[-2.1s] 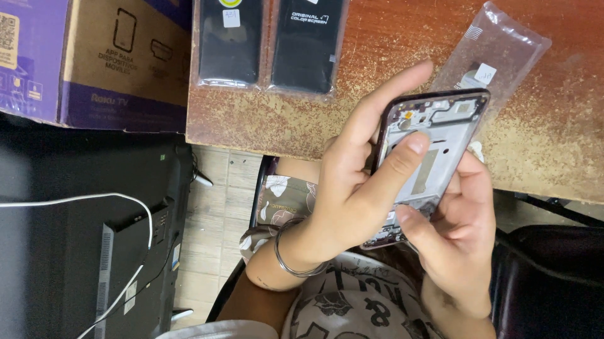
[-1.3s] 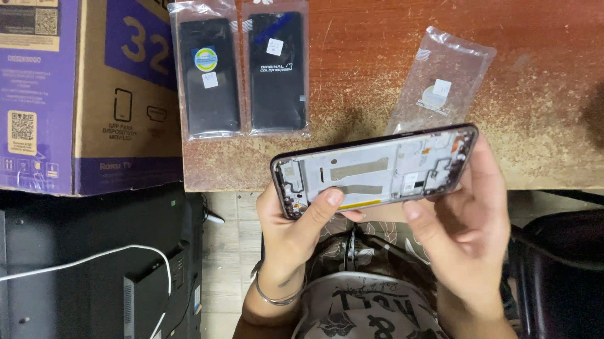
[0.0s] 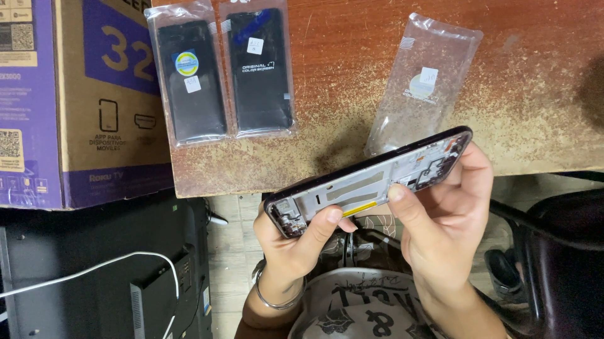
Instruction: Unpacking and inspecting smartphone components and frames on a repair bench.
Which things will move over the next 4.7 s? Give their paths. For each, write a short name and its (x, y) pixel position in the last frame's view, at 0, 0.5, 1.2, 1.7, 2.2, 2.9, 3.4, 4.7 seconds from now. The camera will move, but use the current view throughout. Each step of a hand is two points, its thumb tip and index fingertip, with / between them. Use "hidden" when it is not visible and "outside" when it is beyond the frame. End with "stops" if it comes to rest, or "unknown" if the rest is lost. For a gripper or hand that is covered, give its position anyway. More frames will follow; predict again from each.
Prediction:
dark purple smartphone frame with silver interior: (370, 182) (341, 161) (394, 192) (399, 200) (415, 209) (405, 203) (395, 196) (385, 186)
left hand: (338, 208)/(345, 222) (308, 187)/(306, 192) (362, 228)/(363, 217) (363, 235)/(345, 226) (364, 250)/(356, 233) (369, 228)/(364, 224) (361, 224)/(371, 236) (363, 222)/(353, 198)
right hand: (398, 189)/(453, 141) (440, 234)/(445, 206) (421, 200)/(416, 155) (417, 191)/(408, 197) (422, 205)/(419, 189) (421, 205)/(414, 191) (425, 203)/(475, 154) (400, 182)/(456, 176)

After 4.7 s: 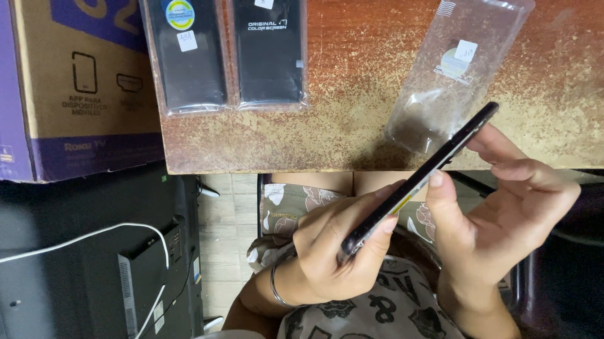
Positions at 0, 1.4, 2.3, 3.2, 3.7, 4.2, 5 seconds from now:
dark purple smartphone frame with silver interior: (419, 179) (430, 183) (412, 178) (437, 196) (439, 197) (388, 160) (407, 187)
left hand: (391, 220)/(382, 192) (399, 219)/(395, 193) (380, 215)/(372, 191) (389, 223)/(380, 217) (392, 223)/(385, 217) (350, 199)/(340, 191) (379, 220)/(379, 230)
right hand: (434, 175)/(506, 174) (418, 181)/(498, 145) (437, 190)/(500, 157) (449, 195)/(461, 185) (451, 193)/(463, 193) (426, 227)/(445, 195) (442, 199)/(521, 141)

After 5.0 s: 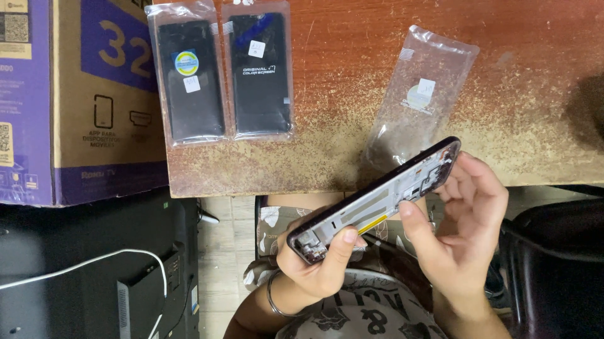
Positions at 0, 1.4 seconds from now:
dark purple smartphone frame with silver interior: (376, 201) (362, 204)
left hand: (351, 229)/(353, 239) (336, 241)/(324, 225)
right hand: (406, 210)/(464, 160) (381, 252)/(388, 206)

